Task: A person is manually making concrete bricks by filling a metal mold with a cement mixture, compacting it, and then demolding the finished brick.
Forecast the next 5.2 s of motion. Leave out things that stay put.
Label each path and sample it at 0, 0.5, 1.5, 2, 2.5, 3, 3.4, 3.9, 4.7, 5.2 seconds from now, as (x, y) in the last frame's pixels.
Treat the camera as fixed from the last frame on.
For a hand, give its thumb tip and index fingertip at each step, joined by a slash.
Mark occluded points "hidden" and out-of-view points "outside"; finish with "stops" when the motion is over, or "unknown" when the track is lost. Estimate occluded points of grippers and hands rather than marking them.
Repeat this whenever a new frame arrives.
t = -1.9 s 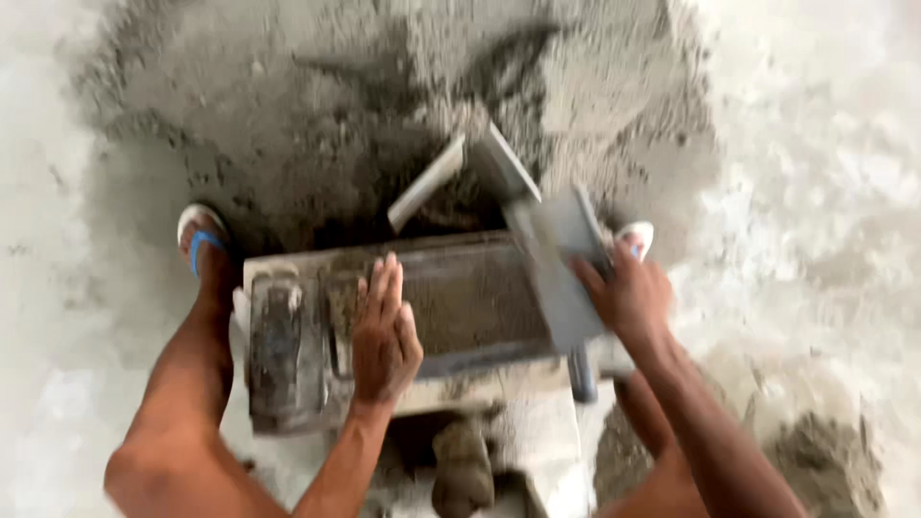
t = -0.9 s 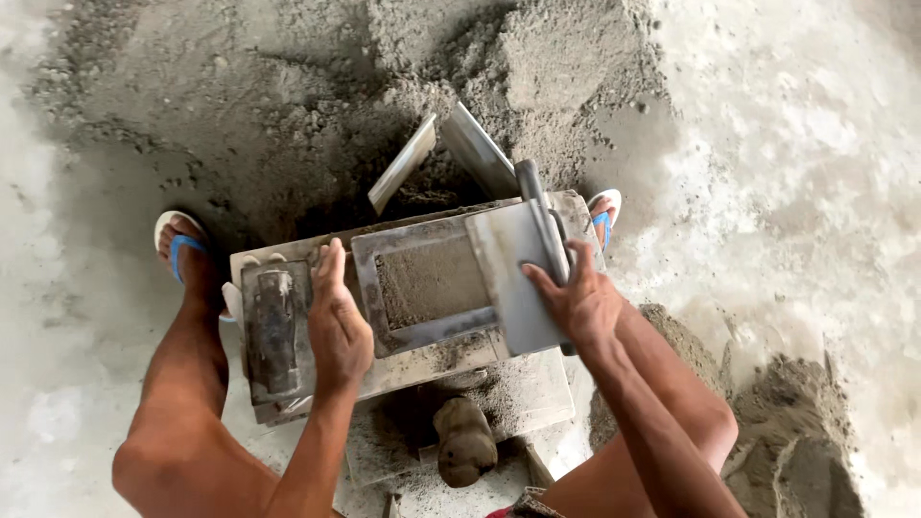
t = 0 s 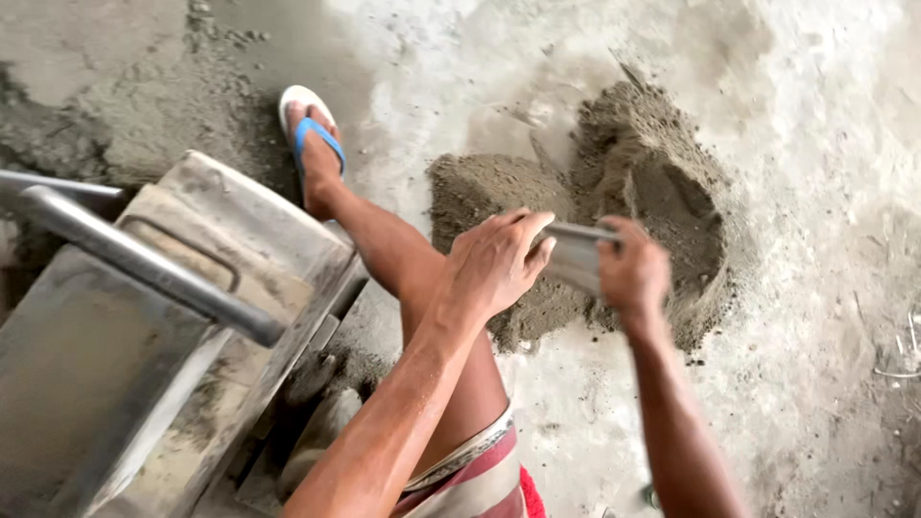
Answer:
flat metal scraper: (576, 253) (542, 298) stops
metal press lid with handle: outside outside outside (53, 381) (74, 377) (81, 380) (34, 394) (76, 402) (73, 399) (35, 410)
metal pipe: (151, 265) (151, 265) (151, 265) (169, 282) (205, 264) (136, 368) (99, 419) (80, 411) (111, 383) (183, 409)
left hand: (550, 238)/(551, 219) (331, 260)/(322, 206) outside (103, 389)/(33, 384) (125, 384)/(61, 376) (161, 357)/(61, 337) (129, 420)/(1, 389) (140, 425)/(11, 393) (132, 424)/(8, 389) (75, 430)/outside
right hand: (595, 250)/(596, 223) (368, 248)/(359, 204) (178, 297)/(206, 284) (200, 277)/(230, 263) (243, 258)/(253, 239) (67, 336)/(109, 333) (13, 421)/(95, 426) (64, 425)/(39, 436) (52, 430)/(134, 424) (98, 384)/(155, 419)

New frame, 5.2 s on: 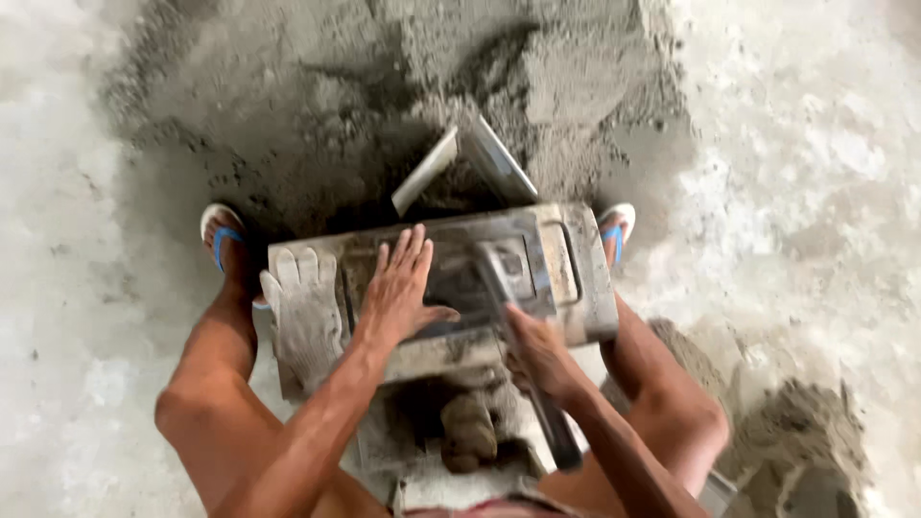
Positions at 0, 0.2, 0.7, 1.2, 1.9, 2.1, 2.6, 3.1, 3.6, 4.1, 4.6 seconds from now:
metal brick mold with handles: (468, 281) (468, 281) (453, 269) (463, 312) (479, 459) (479, 471) (480, 444) (457, 409) stops
metal press lid with handle: (463, 281) (455, 272) (455, 272) (460, 299) (477, 465) (479, 475) (489, 488) (489, 488) (464, 490) stops
metal pipe: (525, 353) (602, 312) (575, 257) (583, 268) stops
left hand: (448, 303)/(421, 236) (355, 247)/(339, 258) (350, 245)/(343, 259) (341, 339)/(360, 358) (363, 396)/(353, 410) (354, 431)/(360, 462) (387, 444)/(386, 460) (390, 455)/(394, 442) (391, 462)/(388, 436) (307, 271)/(292, 240) (368, 358)/(357, 332)
right hand: (512, 302)/(502, 342) (580, 281)/(580, 301) (571, 237)/(577, 222) (520, 216)/(517, 231) (575, 396)/(551, 424) (579, 397)/(558, 417) (562, 398)/(555, 416) (483, 426)/(467, 414) (422, 447)/(407, 427) (342, 296)/(320, 276) (469, 378)/(448, 348)

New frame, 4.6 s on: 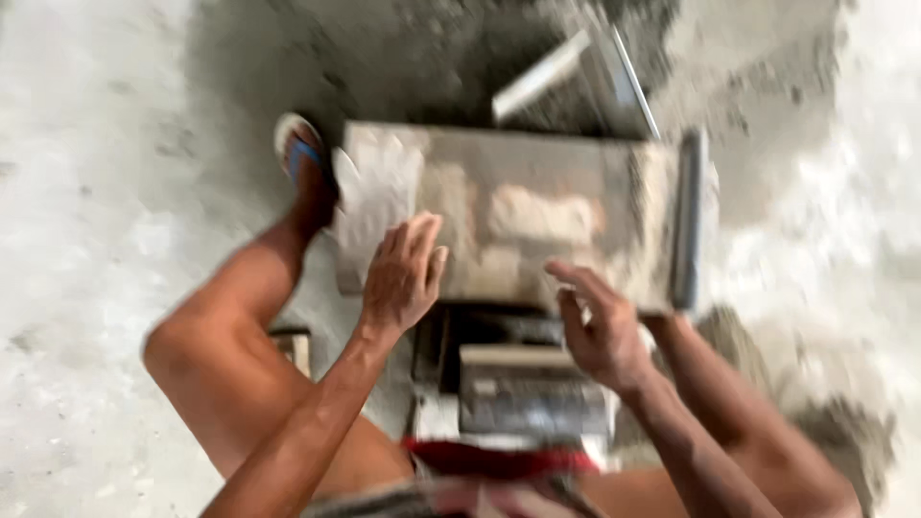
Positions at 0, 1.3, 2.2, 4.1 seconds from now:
metal press lid with handle: (532, 406) (393, 177) (437, 178) hidden
left hand: (448, 257)/(441, 227) (403, 208)/(374, 194) (640, 181)/(657, 162) unknown
right hand: (562, 299)/(548, 261) (402, 188)/(382, 151) (670, 270)/(658, 241) unknown

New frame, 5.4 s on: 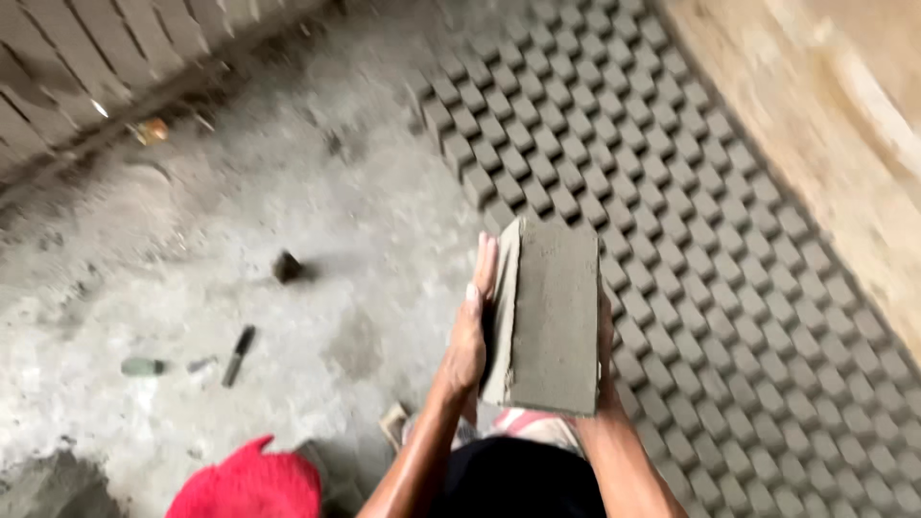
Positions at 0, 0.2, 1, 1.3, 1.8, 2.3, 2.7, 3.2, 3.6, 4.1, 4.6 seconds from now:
fresh concrete brick: (547, 317) (474, 155) outside outside (400, 114) (412, 122) (414, 135) (410, 135) (414, 100) (414, 100) hidden
black riveted base plate: hidden hidden hidden hidden hidden (392, 136) (394, 149) (392, 150) (354, 73) (377, 29) (303, 229)
left hand: (474, 278)/(493, 233) (405, 131)/(424, 97) outside outside (396, 84)/(403, 97) (408, 104)/(410, 116) (408, 108)/(413, 119) (398, 120)/(404, 120) (362, 57)/(371, 73) outside (340, 195)/(336, 216)
right hand: (592, 276)/(573, 243) (517, 114)/(508, 88) outside outside/(403, 8) (412, 167)/(418, 174) (384, 158)/(383, 151) (369, 165)/(374, 172) (391, 168)/(390, 169) (383, 95)/(385, 107) (391, 45)/(408, 78) (227, 309)/(252, 312)

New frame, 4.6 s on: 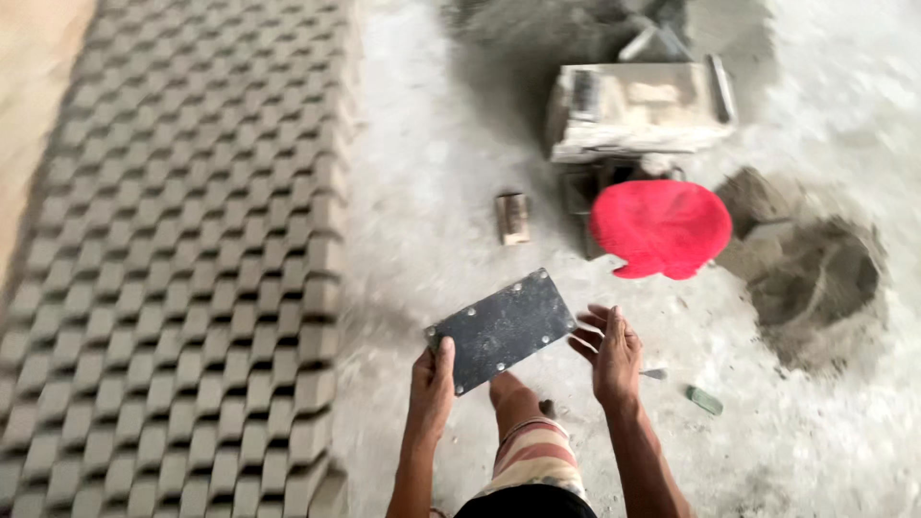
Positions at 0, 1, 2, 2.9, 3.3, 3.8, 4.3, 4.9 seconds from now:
black riveted base plate: (501, 331) (723, 18) (676, 114) (657, 96) stops
red seat cushion: (659, 227) (659, 227) (659, 227) (659, 227) (659, 227) (662, 249) (672, 217) (666, 201)
left hand: (447, 337)/(465, 334) (684, 0)/(670, 28) (669, 113)/(640, 109) (650, 82)/(632, 84) (625, 186)/(603, 180) (613, 254)/(594, 254) (625, 224)/(610, 225) (680, 97)/(676, 107)
right hand: (606, 309)/(587, 305) (782, 26)/(777, 30) (703, 113)/(702, 113) (697, 89)/(697, 84) (713, 202)/(709, 199) (702, 239)/(706, 248) (715, 209)/(718, 218) (684, 112)/(687, 122)

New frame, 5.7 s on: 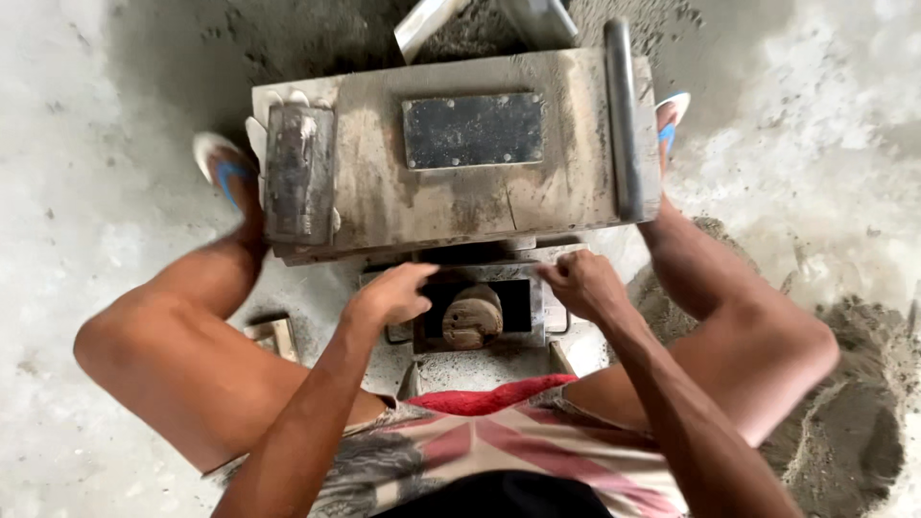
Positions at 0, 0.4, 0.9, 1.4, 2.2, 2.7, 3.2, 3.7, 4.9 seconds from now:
metal brick mold with handles: (478, 307) (483, 331) (485, 329) (482, 125) (473, 144) stops
narrow metal scoop plate: (427, 24) (427, 24) (427, 24) (427, 24) (427, 24) outside outside outside outside
wide metal scoop plate: (540, 22) (540, 22) (540, 22) (540, 22) (540, 22) outside outside outside outside
left hand: (427, 298)/(431, 271) (395, 324)/(395, 317) (340, 288)/(353, 327) (333, 98)/(351, 131) (345, 64)/(326, 56) outside outside outside outside
right hand: (536, 278)/(554, 299) (569, 316)/(571, 308) (620, 274)/(617, 302) (616, 79)/(600, 83) (608, 63)/(604, 77) outside outside outside outside

